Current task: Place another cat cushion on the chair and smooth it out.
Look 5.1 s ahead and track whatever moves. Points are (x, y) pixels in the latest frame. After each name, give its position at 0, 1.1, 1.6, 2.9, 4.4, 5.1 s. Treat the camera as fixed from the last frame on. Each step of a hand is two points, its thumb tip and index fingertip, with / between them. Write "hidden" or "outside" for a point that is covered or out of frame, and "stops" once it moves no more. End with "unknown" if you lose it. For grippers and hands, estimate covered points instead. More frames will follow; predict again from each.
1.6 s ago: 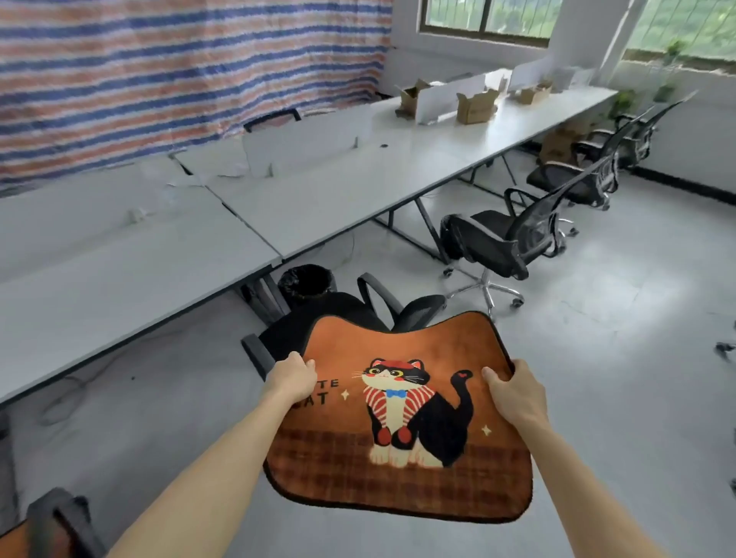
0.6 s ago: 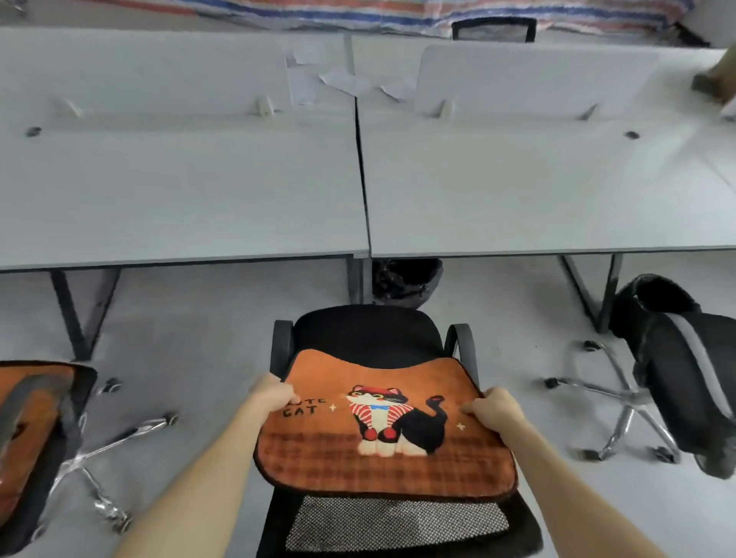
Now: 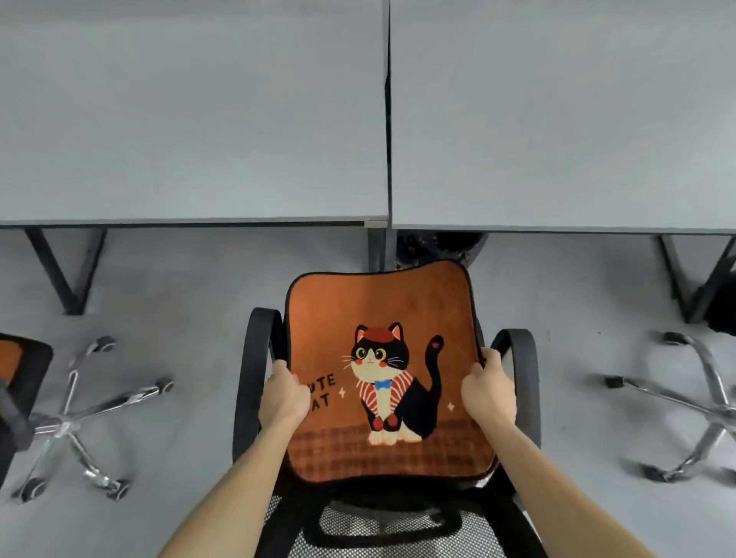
left hand: (291, 383)/(282, 365) (333, 388)/(325, 363) (367, 320)/(360, 293) (353, 393)/(341, 360) (376, 479)/(346, 401) (295, 398)/(283, 397)
right hand: (481, 368)/(483, 348) (451, 385)/(469, 371) (400, 306)/(412, 287) (417, 375)/(441, 348) (389, 436)/(458, 411) (468, 400)/(480, 402)

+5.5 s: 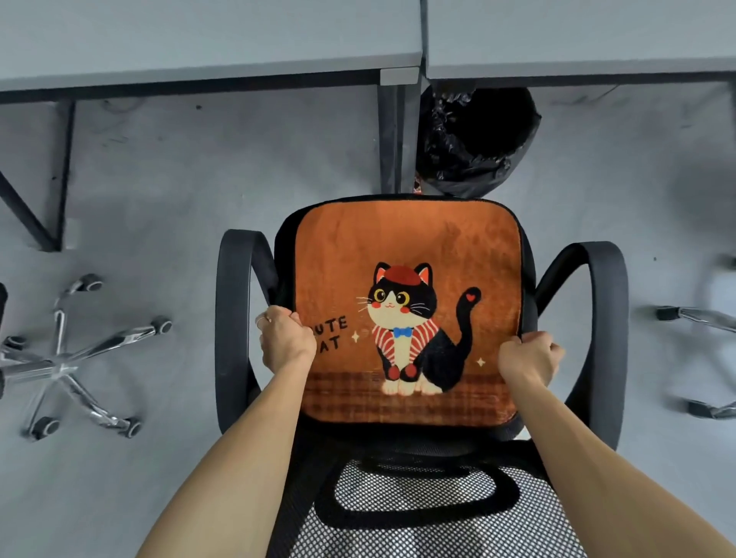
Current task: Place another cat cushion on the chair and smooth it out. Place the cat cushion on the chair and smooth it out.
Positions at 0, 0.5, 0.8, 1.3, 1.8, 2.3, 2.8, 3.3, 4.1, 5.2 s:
orange cat cushion: (407, 312) (405, 310) (405, 310) (405, 309) (404, 309) (405, 311) (420, 378) (420, 378) (420, 378) hidden
left hand: (289, 322)/(289, 319) (288, 314)/(289, 317) (290, 317)/(287, 318) (288, 314)/(282, 318) (288, 314)/(279, 318) (289, 330)/(285, 310) (376, 441)/(375, 416) outside unknown
right hand: (520, 341)/(524, 341) (520, 339)/(525, 341) (519, 338)/(523, 339) (516, 336)/(518, 339) (516, 337)/(519, 338) (514, 336)/(510, 333) (469, 447)/(462, 427) unknown

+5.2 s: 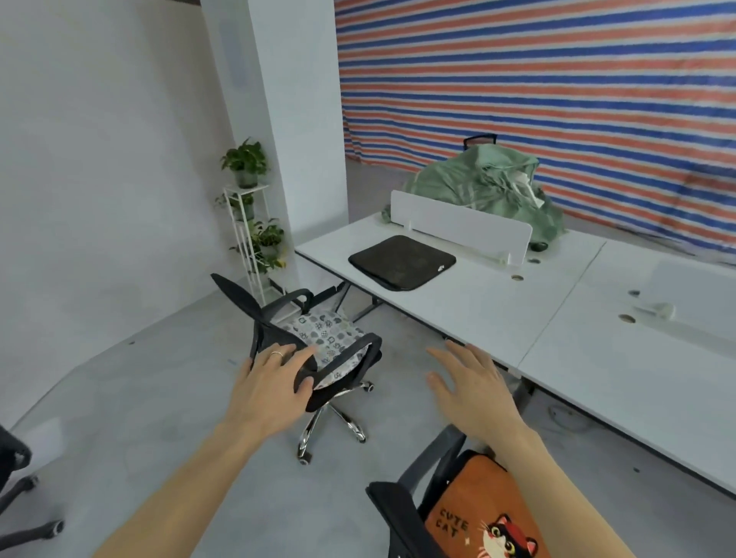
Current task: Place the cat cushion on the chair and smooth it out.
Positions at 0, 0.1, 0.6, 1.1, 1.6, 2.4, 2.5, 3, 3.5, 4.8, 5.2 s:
orange cat cushion: (403, 261) (403, 261) (403, 261) (403, 261) (403, 261) (403, 261) (397, 264) (398, 250) (454, 241) (452, 344) (448, 336)
left hand: (309, 373)/(312, 339) (304, 354)/(307, 325) (316, 298)/(326, 285) (368, 286)/(377, 279) (403, 285)/(408, 278) (404, 287)/(405, 282) (401, 286)/(404, 281) (400, 247)/(410, 238) (427, 191)/(429, 194) (420, 299)/(412, 299) (417, 281)/(412, 285)
right hand: (431, 372)/(429, 344) (417, 351)/(416, 326) (384, 299)/(392, 288) (420, 297)/(427, 293) (448, 305)/(458, 302) (450, 308)/(462, 304) (450, 308)/(463, 304) (449, 308)/(462, 303) (463, 271)/(455, 290) (487, 343)/(503, 357) (487, 331)/(494, 337)

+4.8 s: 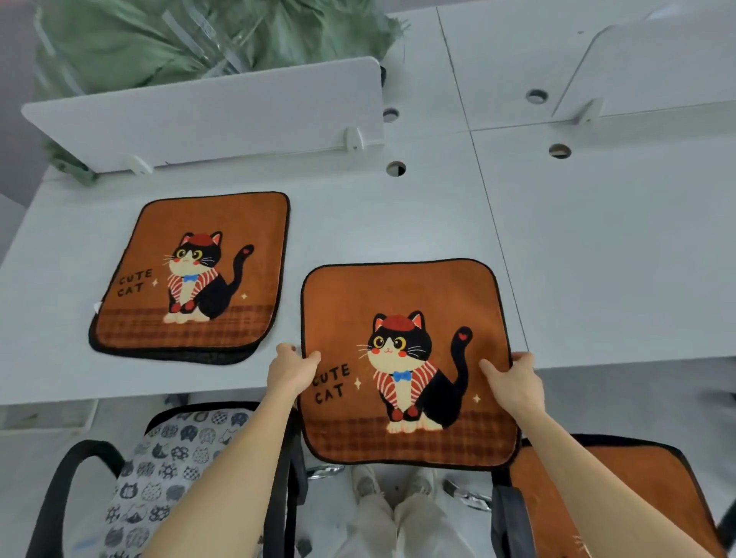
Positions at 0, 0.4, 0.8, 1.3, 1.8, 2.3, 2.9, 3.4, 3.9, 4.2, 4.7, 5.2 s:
orange cat cushion: (406, 362) (402, 371) (438, 396) outside hidden hidden hidden hidden hidden hidden hidden outside
left hand: (316, 351)/(296, 350) (295, 350)/(285, 348) (284, 386)/(279, 367) outside unknown
right hand: (483, 360)/(511, 360) (497, 372)/(501, 358) (593, 481)/(605, 464) outside unknown

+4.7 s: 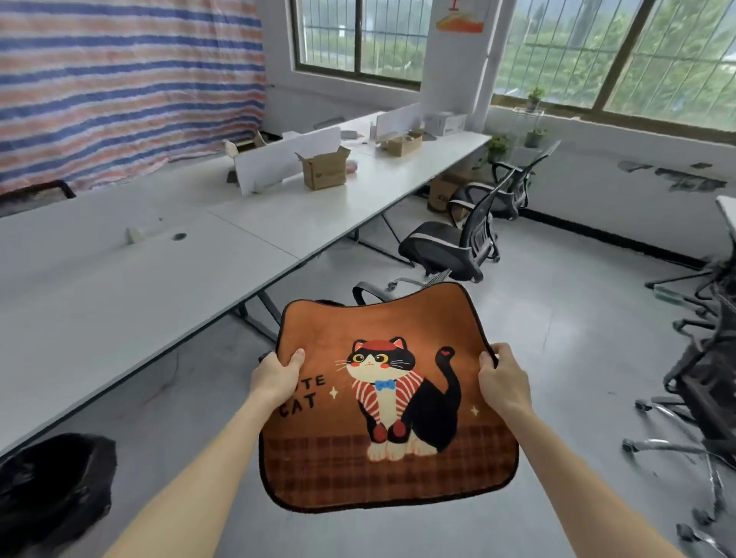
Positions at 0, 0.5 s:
orange cat cushion: (385, 395) (370, 346)
right hand: (488, 352)/(485, 351) (416, 281)/(419, 286)

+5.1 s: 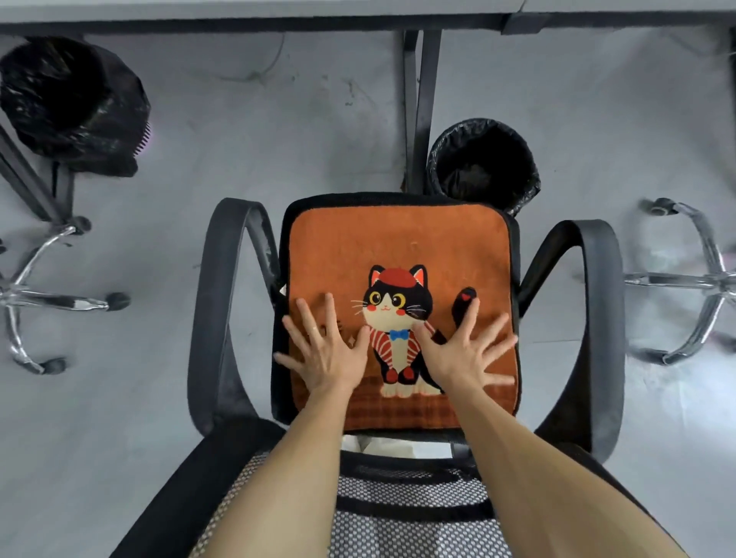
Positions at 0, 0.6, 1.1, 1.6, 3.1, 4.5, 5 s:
left hand: (369, 326)/(326, 295) (390, 344)/(309, 326) (297, 326)/(282, 328) (285, 303)/(283, 309) (365, 361)/(357, 339) unknown
right hand: (410, 322)/(473, 301) (409, 344)/(494, 336) (501, 338)/(523, 342) (513, 349)/(518, 355) (445, 355)/(452, 347) unknown

